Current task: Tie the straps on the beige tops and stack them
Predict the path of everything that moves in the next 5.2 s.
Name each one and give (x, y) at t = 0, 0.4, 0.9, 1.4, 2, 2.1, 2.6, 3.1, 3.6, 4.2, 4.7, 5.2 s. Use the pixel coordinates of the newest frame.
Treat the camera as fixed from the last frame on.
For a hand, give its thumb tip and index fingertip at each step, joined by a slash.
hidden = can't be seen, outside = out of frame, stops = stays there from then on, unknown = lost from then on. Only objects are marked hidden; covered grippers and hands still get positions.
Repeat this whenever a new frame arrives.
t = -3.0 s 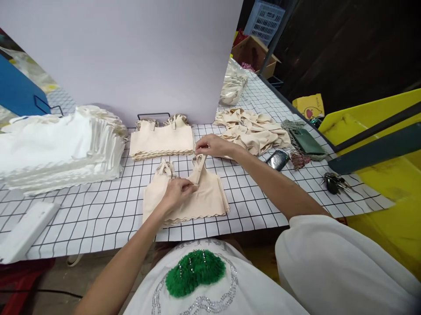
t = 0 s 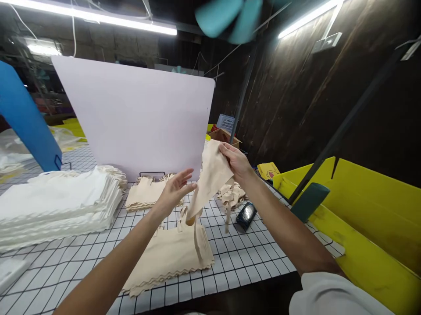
beige top with straps: (210, 177) (190, 184) (167, 200) (166, 186) (157, 202) (159, 199) (159, 197) (164, 189) (170, 197) (166, 171) (170, 231) (169, 246)
left hand: (198, 185)/(195, 171) (180, 174)/(178, 177) (167, 190)/(159, 190) (138, 183)/(134, 189) (167, 185)/(158, 188) (162, 191)/(157, 193) (138, 201)/(136, 201) (127, 175)/(124, 185) (133, 192)/(133, 192) (135, 170)/(132, 170) (128, 251)/(143, 246) (126, 248)/(138, 241)
right hand: (217, 145)/(213, 149) (199, 161)/(201, 165) (181, 180)/(187, 180) (193, 162)/(198, 165) (171, 181)/(172, 181) (172, 179)/(175, 179) (181, 169)/(185, 171) (195, 168)/(197, 169) (200, 171)/(205, 171) (193, 166)/(197, 165) (204, 230)/(199, 234) (199, 250)/(194, 245)

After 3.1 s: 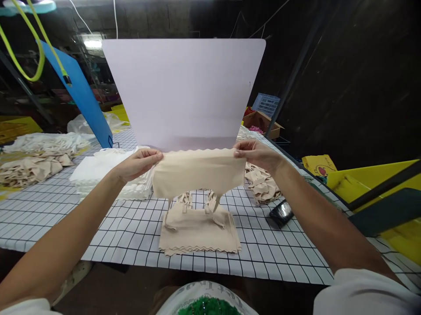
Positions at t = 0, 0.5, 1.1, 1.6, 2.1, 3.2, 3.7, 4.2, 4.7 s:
beige top with straps: (198, 171) (204, 180) (199, 154) (199, 211) (198, 223) stops
left hand: (165, 154)/(162, 164) (170, 171)/(169, 171) (170, 151)/(167, 151) (164, 220)/(175, 218) (162, 217)/(171, 214) (185, 198)/(185, 200) (180, 193)/(179, 193) (185, 200)/(185, 200) (186, 202)/(184, 203)
right hand: (233, 153)/(234, 154) (239, 156)/(243, 157) (227, 150)/(232, 149) (233, 217)/(228, 220) (227, 235)/(223, 228) (179, 190)/(183, 196) (188, 185)/(184, 185) (186, 196)/(179, 194) (184, 202)/(183, 204)

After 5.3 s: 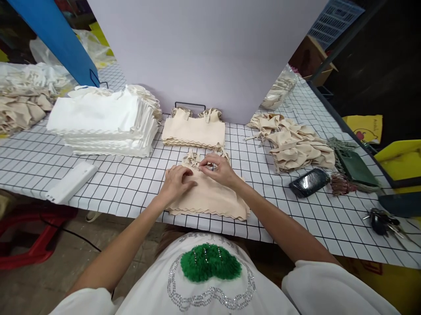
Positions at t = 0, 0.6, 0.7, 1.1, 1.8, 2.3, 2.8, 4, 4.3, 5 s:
beige top with straps: (206, 193) (205, 194) (205, 194) (205, 195) (205, 195) (206, 193) (207, 191) (215, 190) (221, 196) (214, 197)
left hand: (196, 181)/(192, 176) (194, 181)/(194, 181) (194, 181)/(193, 181) (193, 181)/(193, 182) (194, 181)/(192, 184) (195, 182)/(192, 182) (190, 178)/(190, 172) (232, 162)/(224, 156) (235, 175)/(232, 181) (235, 173)/(238, 174)
right hand: (199, 167)/(199, 170) (196, 174)/(196, 177) (195, 174)/(195, 177) (195, 175)/(195, 178) (197, 176)/(197, 182) (192, 157)/(198, 162) (201, 140)/(197, 141) (232, 151)/(232, 153) (244, 168)/(241, 168) (240, 183)/(233, 185)

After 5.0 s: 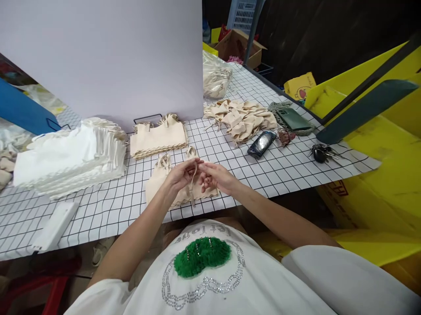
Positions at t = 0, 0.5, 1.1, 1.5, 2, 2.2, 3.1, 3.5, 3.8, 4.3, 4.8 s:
left hand: (196, 159)/(198, 159) (193, 157)/(197, 157) (196, 168)/(198, 172) (200, 171)/(201, 173) (194, 174)/(190, 174) (194, 173)/(192, 174) (192, 174)/(191, 176) stops
right hand: (197, 165)/(195, 169) (194, 184)/(196, 187) (200, 161)/(204, 166) (198, 168)/(195, 169) (197, 164)/(198, 167) (194, 165)/(194, 168) (192, 169)/(191, 172) (192, 168)/(191, 171) (192, 169)/(191, 172) (193, 168)/(193, 172) (195, 169)/(200, 174)

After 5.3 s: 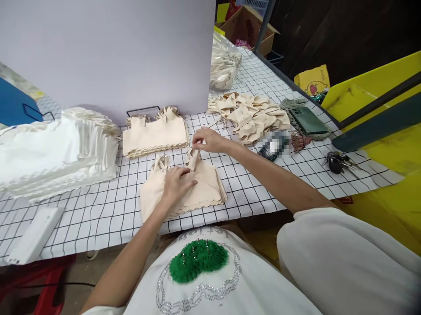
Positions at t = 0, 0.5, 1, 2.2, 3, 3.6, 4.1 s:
beige top with straps: (185, 189) (182, 191) (180, 190) (176, 186) (152, 130) stops
stack of beige tops: (185, 195) (185, 195) (181, 197) (177, 194) (153, 136) stops
left hand: (192, 181)/(189, 173) (150, 202)/(145, 194) (156, 196)/(147, 194) (152, 192)/(147, 188) (131, 131)/(124, 131) (146, 138)/(137, 127) (139, 164)/(132, 149)
right hand: (193, 147)/(193, 147) (218, 180)/(223, 176) (205, 192)/(211, 181) (199, 175)/(202, 175) (170, 125)/(173, 124) (165, 146)/(164, 129) (239, 134)/(237, 129)

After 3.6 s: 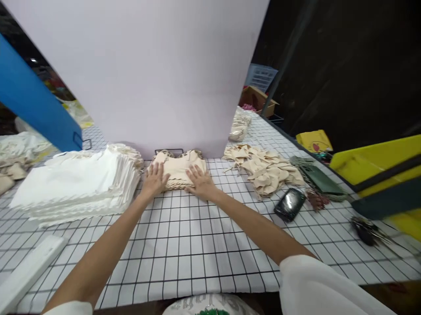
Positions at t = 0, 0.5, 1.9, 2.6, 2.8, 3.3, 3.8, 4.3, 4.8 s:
beige top with straps: hidden (264, 172) (212, 226) (211, 234) (213, 235) (205, 218) (209, 219) (190, 235) (181, 231)
left hand: (167, 174)/(161, 163) (158, 200)/(154, 183) (196, 205)/(196, 208) (213, 222)/(206, 209) (209, 219)/(209, 221) (195, 198)/(204, 199) (206, 219)/(203, 220) (196, 228)/(192, 211) (158, 204)/(160, 202)
right hand: (183, 185)/(184, 168) (254, 183)/(252, 178) (229, 186)/(227, 188) (215, 208)/(208, 203) (214, 216)/(217, 217) (217, 203)/(217, 207) (218, 200)/(212, 203) (197, 253)/(193, 235) (202, 236)/(208, 240)

